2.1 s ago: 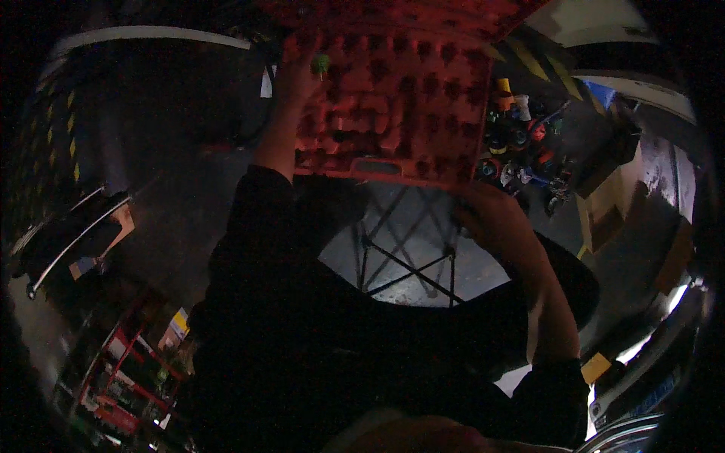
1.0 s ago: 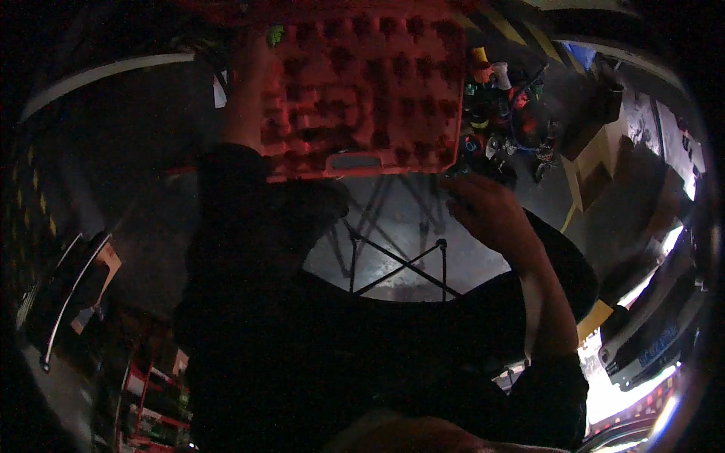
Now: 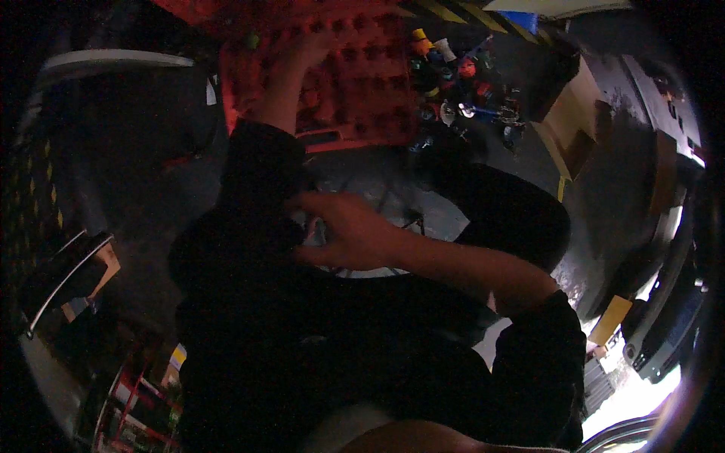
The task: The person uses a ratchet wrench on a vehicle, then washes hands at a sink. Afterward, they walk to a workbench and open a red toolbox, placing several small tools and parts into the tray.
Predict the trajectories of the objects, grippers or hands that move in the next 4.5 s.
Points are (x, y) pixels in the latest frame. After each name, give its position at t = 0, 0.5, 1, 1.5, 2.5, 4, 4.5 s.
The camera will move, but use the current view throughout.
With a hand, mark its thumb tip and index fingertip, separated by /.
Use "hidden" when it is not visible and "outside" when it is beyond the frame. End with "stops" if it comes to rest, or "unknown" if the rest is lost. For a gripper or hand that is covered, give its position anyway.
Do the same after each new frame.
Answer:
left hand: (326, 72)/(324, 60) (321, 96)/(317, 86) (423, 169)/(423, 159) (417, 197)/(427, 173) (371, 168)/(371, 149) (363, 196)/(365, 179) (362, 197)/(363, 182)
right hand: (300, 252)/(287, 213) (321, 365)/(305, 342) (328, 371)/(301, 353) (339, 349)/(305, 339) (405, 153)/(409, 149) (435, 87)/(458, 82) (433, 84)/(457, 80)

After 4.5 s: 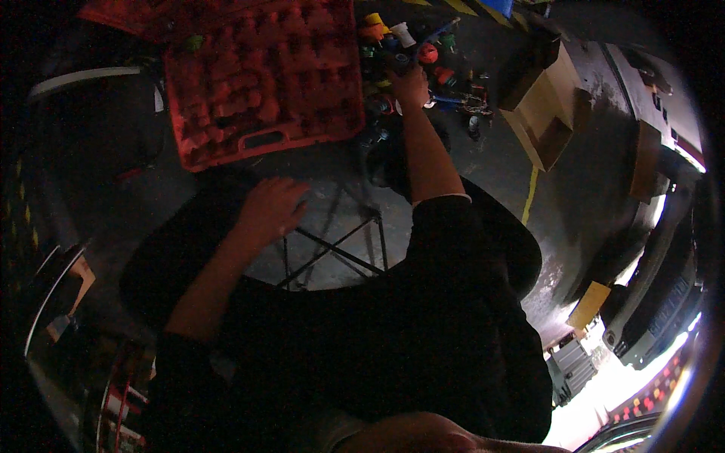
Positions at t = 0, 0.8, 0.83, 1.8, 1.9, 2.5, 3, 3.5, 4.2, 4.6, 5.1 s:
dark red adapter with gray rim and metal stem: (400, 62) (401, 63) (401, 63) (390, 51) (386, 52) (361, 76) (307, 136) (286, 162) (275, 171) (277, 165) (276, 164)
left hand: (302, 207)/(303, 190) (302, 208)/(305, 190) (302, 208)/(305, 190) (313, 206)/(319, 186) (312, 204)/(319, 183) (301, 190)/(304, 164) (279, 196)/(253, 124) (274, 205)/(249, 141) (275, 207)/(234, 149) stops
right hand: (386, 72)/(413, 67) (387, 70)/(414, 68) (388, 70)/(414, 68) (374, 68)/(407, 54) (371, 68)/(406, 53) (335, 94)/(363, 62) (311, 162)/(324, 127) (313, 168)/(296, 152) (298, 166)/(271, 158) (309, 147)/(273, 156) (310, 142)/(274, 169)

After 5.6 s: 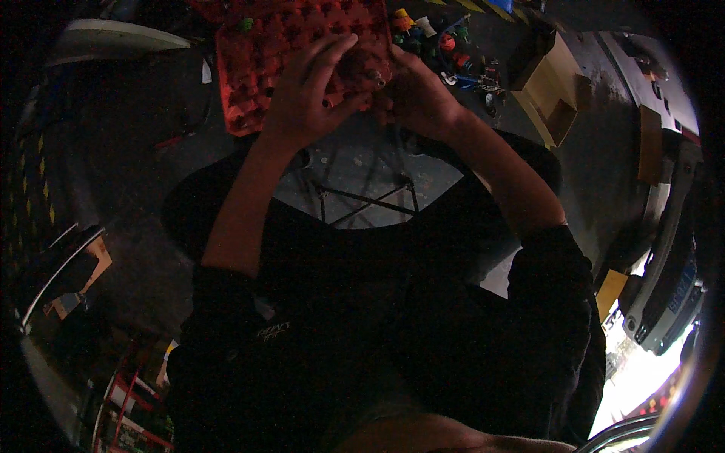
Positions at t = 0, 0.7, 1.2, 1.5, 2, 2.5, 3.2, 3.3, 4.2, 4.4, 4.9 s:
dark red adapter with gray rim and metal stem: (366, 68) (364, 76) (362, 83) (361, 84) (359, 84) (353, 87) (290, 56) (287, 57) (298, 62) (301, 56) (314, 47)
left hand: (365, 92)/(356, 38) (352, 105)/(358, 48) (350, 108)/(358, 56) (350, 109)/(357, 57) (348, 108)/(356, 58) (346, 114)/(354, 61) (300, 72)/(285, 39) (297, 73)/(283, 41) (306, 68)/(289, 50) (312, 63)/(298, 45) (321, 57)/(309, 35)
right hand: (396, 47)/(366, 76) (382, 68)/(370, 73) (372, 81)/(369, 74) (368, 83)/(368, 74) (367, 85)/(369, 74) (364, 92)/(364, 81) (357, 118)/(352, 97) (356, 121)/(350, 101) (340, 132)/(334, 120) (344, 122)/(342, 111) (350, 113)/(350, 105)

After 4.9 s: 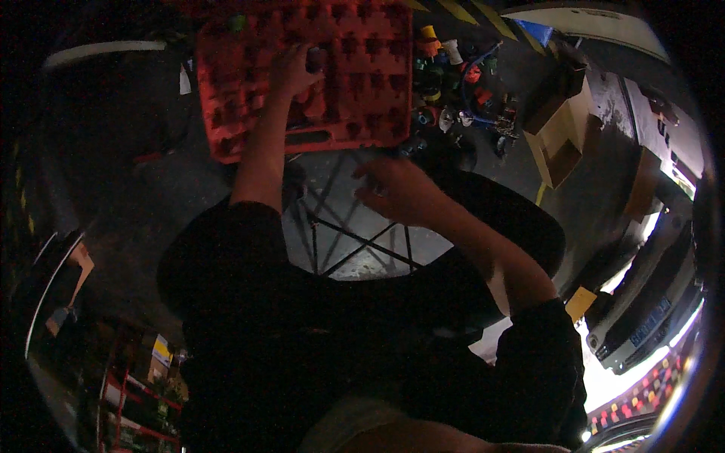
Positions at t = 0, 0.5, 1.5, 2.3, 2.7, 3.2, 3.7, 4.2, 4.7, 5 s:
dark red adapter with gray rim and metal stem: (314, 59) (318, 46) (275, 48) (284, 40) (284, 36) (290, 40) stops
left hand: (321, 73)/(309, 42) (314, 53)/(319, 32) (286, 54)/(275, 36) (287, 37)/(280, 21) (285, 36)/(278, 22) (315, 45)/(311, 28) (384, 75)/(383, 57) (410, 140)/(416, 114) (359, 181)/(358, 155) (361, 180)/(361, 155)
right hand: (361, 195)/(361, 177) (361, 194)/(359, 176) (357, 204)/(353, 183) (358, 208)/(356, 188) (358, 212)/(354, 190) (356, 224)/(353, 202) (360, 234)/(353, 211) (361, 222)/(359, 197) (369, 222)/(364, 194) (370, 209)/(363, 183)

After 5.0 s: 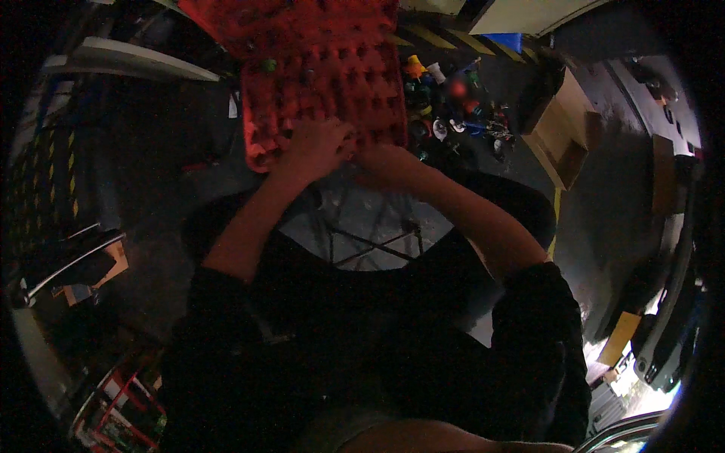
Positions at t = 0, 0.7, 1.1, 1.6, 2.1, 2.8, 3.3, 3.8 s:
left hand: (348, 146)/(348, 130) (345, 156)/(348, 139) (347, 165)/(350, 149) (350, 174)/(356, 156) (353, 183)/(356, 167) (350, 194)/(356, 178) stops
right hand: (362, 180)/(357, 162) (379, 180)/(369, 161) (379, 169)/(373, 153) (404, 150)/(405, 142) (425, 147)/(428, 137) (415, 158)/(418, 151) (414, 158)/(419, 155) (408, 158)/(413, 153)

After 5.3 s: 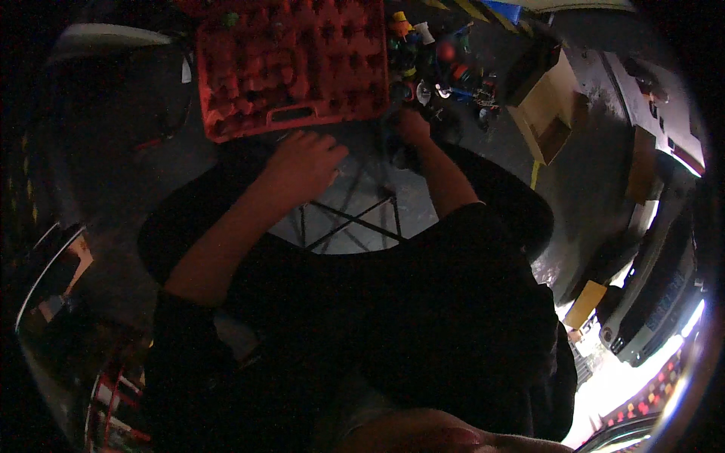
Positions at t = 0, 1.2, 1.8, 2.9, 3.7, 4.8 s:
black round adapter with gray ring: (391, 121) (365, 124) (359, 127) (355, 92) (350, 93) (357, 97)
left hand: (333, 173)/(337, 156) (332, 174)/(338, 160) (334, 140)/(341, 119) (337, 117)/(345, 57) (339, 125)/(348, 62) (339, 128)/(354, 74)
right hand: (393, 123)/(399, 118) (372, 123)/(371, 106) (369, 136)/(361, 111) (379, 87)/(375, 73) (373, 81)/(363, 75) (377, 78)/(355, 89)

